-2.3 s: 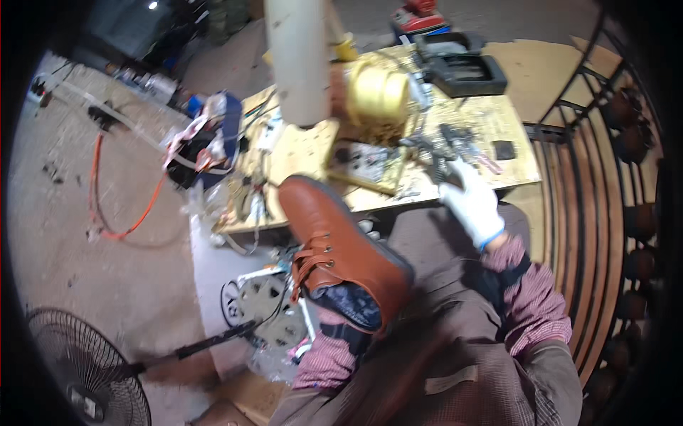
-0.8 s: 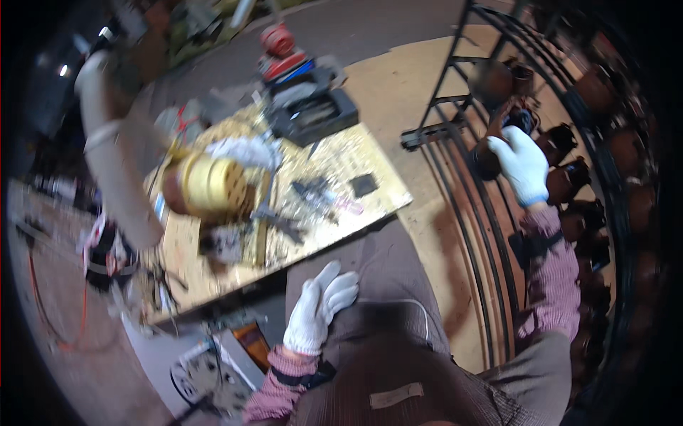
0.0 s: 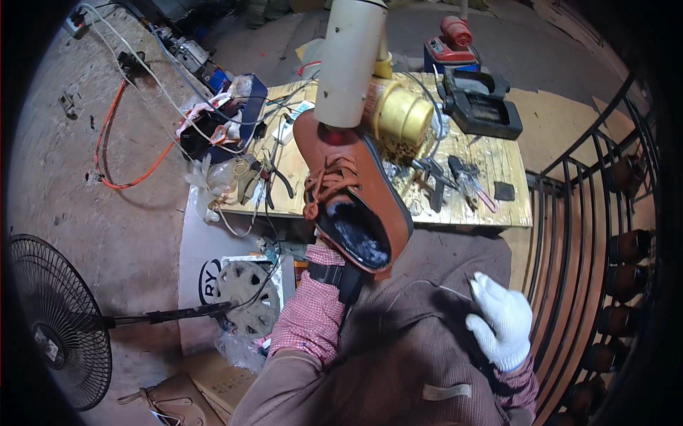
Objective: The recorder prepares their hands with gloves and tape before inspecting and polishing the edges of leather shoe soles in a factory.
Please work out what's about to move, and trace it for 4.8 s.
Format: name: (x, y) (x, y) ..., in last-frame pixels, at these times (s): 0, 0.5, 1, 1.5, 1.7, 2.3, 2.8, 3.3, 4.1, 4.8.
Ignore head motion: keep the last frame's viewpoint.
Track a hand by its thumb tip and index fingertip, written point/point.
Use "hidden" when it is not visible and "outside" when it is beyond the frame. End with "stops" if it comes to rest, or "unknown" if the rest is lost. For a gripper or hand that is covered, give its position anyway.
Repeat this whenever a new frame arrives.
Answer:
brown leather lace-up shoe: (350, 194) (319, 212) (340, 178) (297, 124) (301, 148) (286, 187) (316, 205) (446, 242) (626, 207) (626, 207)
brown leather lace-up shoe: (624, 175) (624, 175) (624, 175) (624, 175) (624, 175) (624, 175) (624, 175) (624, 175) (623, 173) (557, 228)
left hand: (321, 202)/(345, 189) (281, 223)/(323, 191) (307, 173)/(310, 168) (278, 115)/(248, 133) (275, 135)/(254, 152) (252, 191)/(269, 173) (288, 206)/(311, 180) (383, 245)/(426, 221) (425, 233)/(429, 234) (435, 258)/(457, 246)
right hand: (467, 318)/(477, 287) (472, 312)/(482, 284) (475, 312)/(482, 287) (472, 294)/(477, 269) (449, 267)/(441, 233) (449, 308)/(448, 302) (472, 309)/(479, 275) (446, 319)/(448, 294) (623, 170)/(635, 160) (586, 234)/(587, 218)

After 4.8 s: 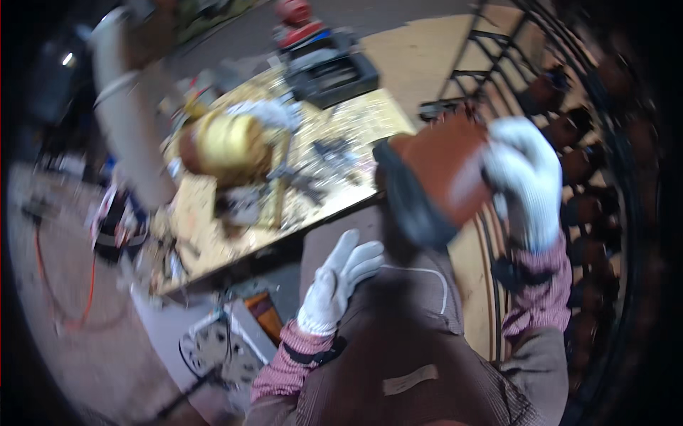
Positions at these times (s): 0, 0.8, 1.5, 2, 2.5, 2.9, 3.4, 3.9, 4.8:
brown leather lace-up shoe: (440, 176) (237, 226) (232, 267) (217, 228) (171, 207) (194, 240) (191, 221) (295, 290) (326, 274)
left hand: (320, 266)/(353, 232) (221, 253)/(233, 230) (190, 302)/(209, 257) (177, 242)/(185, 225) (131, 212)/(137, 230) (174, 254)/(181, 255) (140, 235)/(152, 226) (260, 286)/(287, 269) (266, 262)/(300, 244)
right hand: (488, 162)/(483, 140) (398, 299)/(388, 271) (392, 296)/(381, 271) (402, 288)/(392, 265) (384, 280)/(367, 255) (262, 285)/(233, 275) (391, 281)/(383, 270) (337, 250)/(329, 169) (388, 201)/(383, 171)

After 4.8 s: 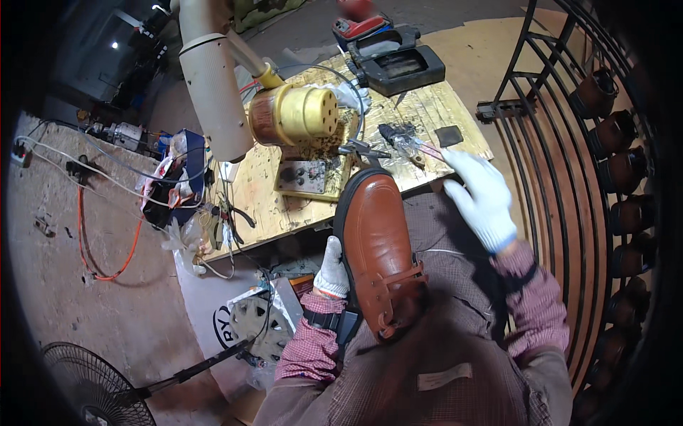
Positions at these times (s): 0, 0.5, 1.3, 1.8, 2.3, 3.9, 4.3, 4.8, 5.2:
brown leather lace-up shoe: (381, 253) (368, 259) (365, 257) (413, 208) (543, 59) (570, 62) stops
brown leather lace-up shoe: hidden hidden hidden hidden hidden (280, 206) (265, 232) (257, 200) (204, 173)
small brush with pink handle: (418, 145) (400, 127) (403, 135) (414, 161) stops
left hand: (324, 234)/(359, 222) (319, 244)/(346, 236) (305, 253)/(346, 234) (343, 222)/(376, 192) (428, 218)/(435, 205) (265, 229)/(281, 200) (241, 260)/(271, 213) (239, 208)/(247, 198) (204, 160)/(191, 184)
right hand: (451, 183)/(448, 154) (410, 137)/(404, 123) (424, 152)/(417, 134) (461, 300)/(449, 288) (545, 96)/(556, 91) (434, 289)/(433, 255) (442, 279)/(437, 251) (455, 276)/(451, 251) (441, 260)/(432, 233)

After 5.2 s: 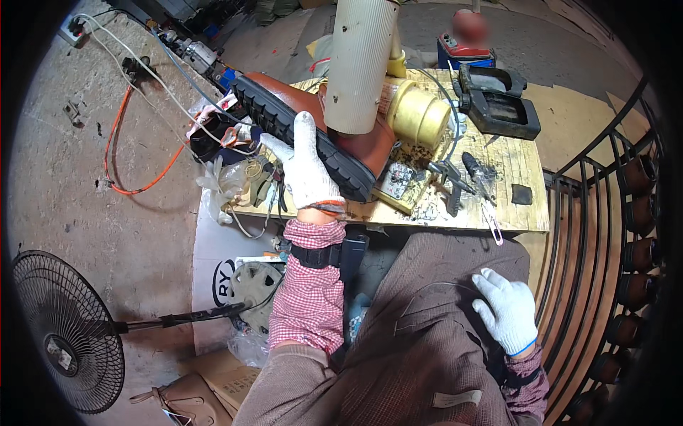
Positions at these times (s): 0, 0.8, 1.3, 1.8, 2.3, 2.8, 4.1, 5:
brown leather lace-up shoe: (315, 133) (296, 181) (400, 268) hidden hidden hidden hidden hidden
brown leather lace-up shoe: hidden hidden hidden hidden hidden (427, 259) (352, 186) (332, 185)
left hand: (301, 116)/(264, 133) (269, 174)/(266, 176) (338, 265)/(372, 244) (462, 244)/(472, 233) (444, 241)/(462, 232) (378, 243)/(421, 235) (312, 180)/(316, 172) (315, 182)/(293, 186)
right hand: (476, 305)/(479, 278) (449, 318)/(447, 317) (433, 356)/(433, 309) unknown

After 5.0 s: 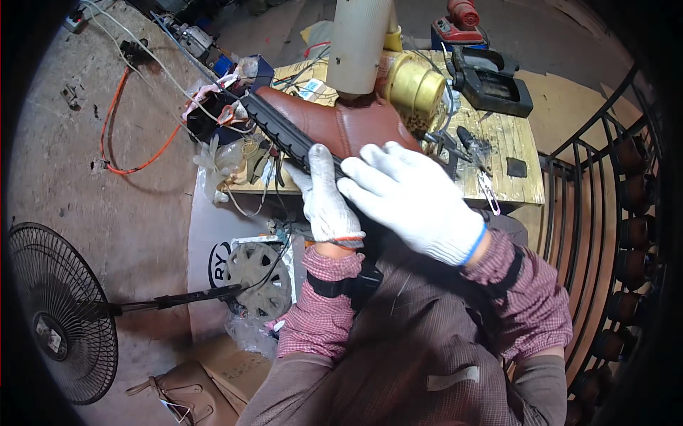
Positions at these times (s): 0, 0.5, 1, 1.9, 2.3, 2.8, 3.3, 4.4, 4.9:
brown leather lace-up shoe: (336, 138) (315, 153) (498, 234) hidden hidden hidden hidden hidden hidden
brown leather lace-up shoe: hidden hidden hidden hidden (414, 211) (359, 160) (370, 174) (335, 140) (311, 159)
left hand: (316, 145)/(292, 157) (271, 168)/(293, 148) (442, 199)/(460, 196) (451, 216)/(469, 211) (359, 210)/(401, 199) (329, 168)/(354, 154) (322, 170)/(354, 158) (310, 142)/(282, 154) (262, 166)/(283, 146)
right hand: (384, 213)/(364, 187) (467, 293)/(463, 259) (490, 340)/(502, 318) unknown

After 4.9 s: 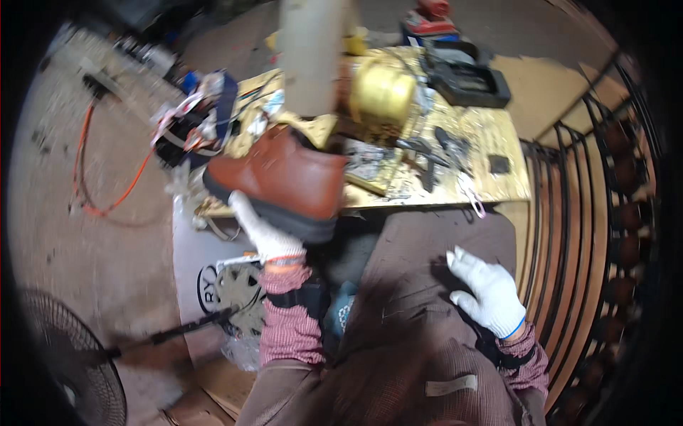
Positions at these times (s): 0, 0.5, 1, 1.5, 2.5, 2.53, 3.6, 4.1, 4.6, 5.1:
brown leather lace-up shoe: (280, 181) (457, 257) hidden hidden hidden hidden hidden hidden hidden hidden
brown leather lace-up shoe: hidden hidden hidden hidden (324, 170) (321, 174) (276, 121) (298, 164) (332, 215) hidden
left hand: (231, 195)/(251, 169) (383, 227)/(417, 212) (475, 237)/(482, 216) (448, 246)/(462, 228) (293, 189)/(318, 168) (290, 191)/(315, 169) (254, 115)/(227, 139) (277, 189)/(255, 190) (282, 219)/(312, 190) (496, 254)/(515, 235)
right hand: (452, 295)/(451, 257) (454, 365)/(477, 334) unknown

